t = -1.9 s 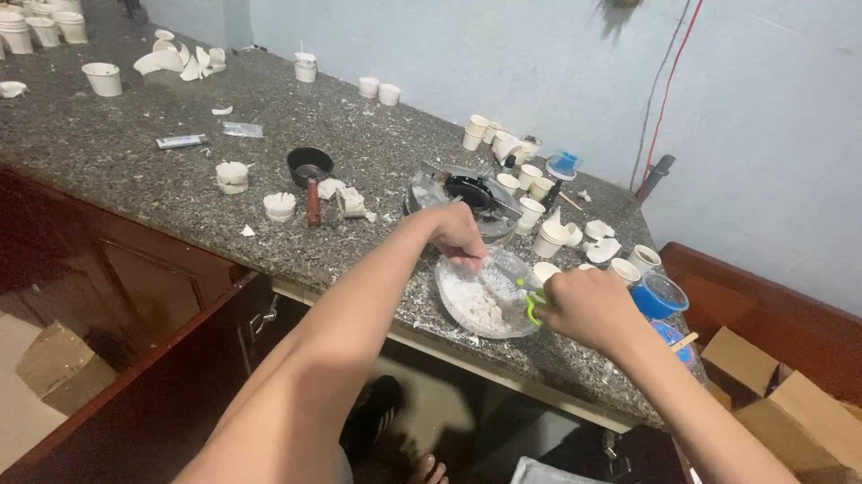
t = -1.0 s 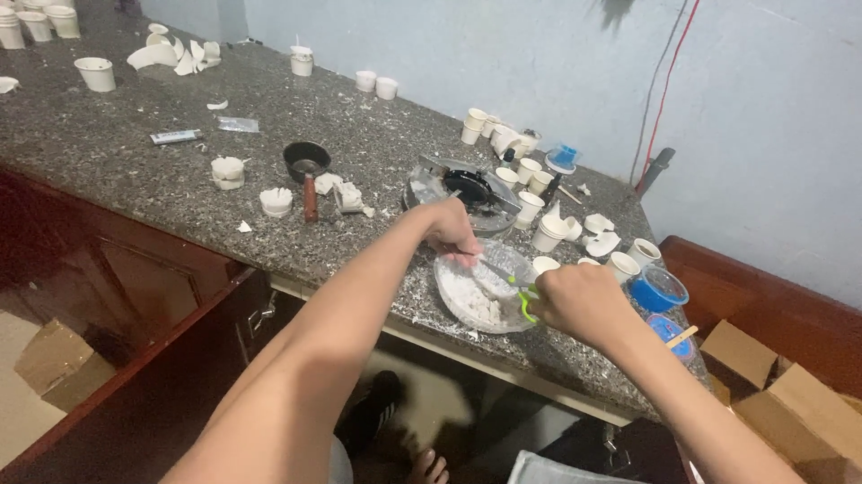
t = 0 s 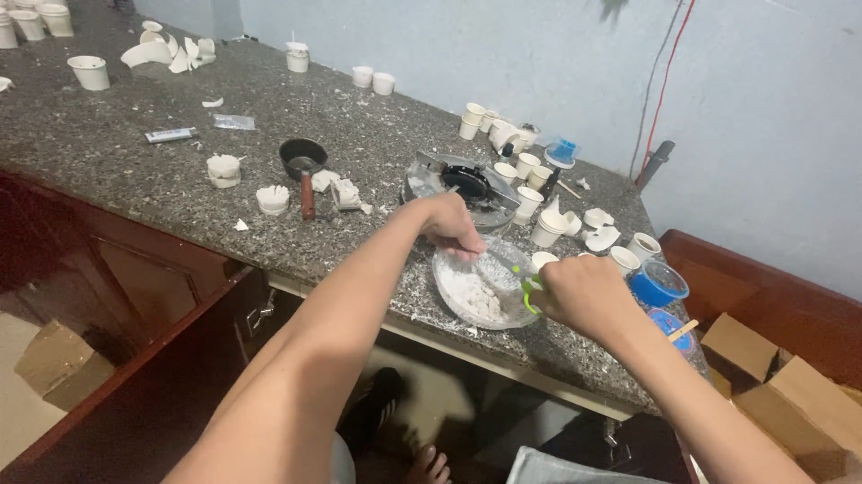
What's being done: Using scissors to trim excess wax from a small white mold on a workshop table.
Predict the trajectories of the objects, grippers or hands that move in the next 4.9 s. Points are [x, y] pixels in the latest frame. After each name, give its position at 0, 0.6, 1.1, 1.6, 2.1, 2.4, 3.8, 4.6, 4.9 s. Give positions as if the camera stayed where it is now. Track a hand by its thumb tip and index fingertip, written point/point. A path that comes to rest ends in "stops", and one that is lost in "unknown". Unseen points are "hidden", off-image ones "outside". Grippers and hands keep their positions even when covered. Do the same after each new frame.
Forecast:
right hand: [540, 298]/[557, 293] [527, 306]/[560, 302] [530, 307]/[554, 300] [529, 314]/[556, 307] [524, 307]/[555, 301] [522, 311]/[558, 303] [526, 312]/[556, 307] [537, 306]/[557, 301] [536, 306]/[557, 300]

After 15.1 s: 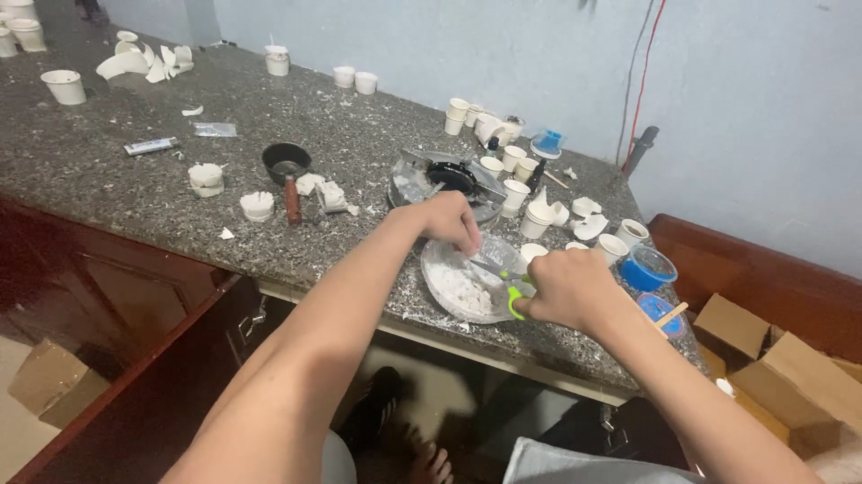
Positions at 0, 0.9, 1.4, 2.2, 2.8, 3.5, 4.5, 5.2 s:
left hand: [473, 252]/[480, 245] [450, 259]/[455, 256] [457, 280]/[467, 277] [489, 260]/[495, 253] [484, 249]/[489, 243] stops

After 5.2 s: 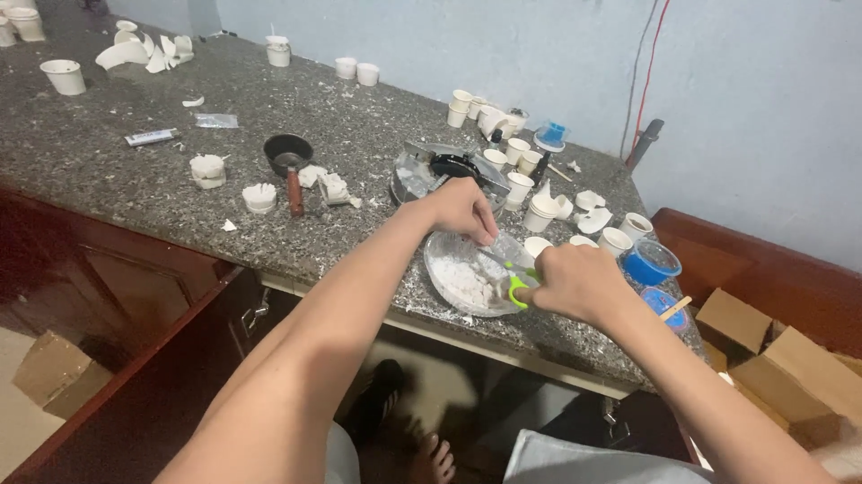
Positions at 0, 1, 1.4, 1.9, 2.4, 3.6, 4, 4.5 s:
green-handled scissors: [512, 270] [511, 272] [512, 271] [531, 281] [534, 279] [535, 269] [529, 280] [521, 277]
left hand: [489, 245]/[499, 234] [490, 243]/[497, 237] [483, 242]/[493, 235] [461, 258]/[467, 253] [463, 258]/[468, 260] [479, 249]/[483, 248] [474, 250]/[473, 246] [486, 231]/[483, 229]
right hand: [518, 296]/[549, 290] [519, 297]/[548, 291] [529, 294]/[545, 288] [544, 305]/[565, 290] [545, 302]/[565, 289] [543, 288]/[556, 295] [530, 289]/[551, 310] [520, 291]/[552, 301]

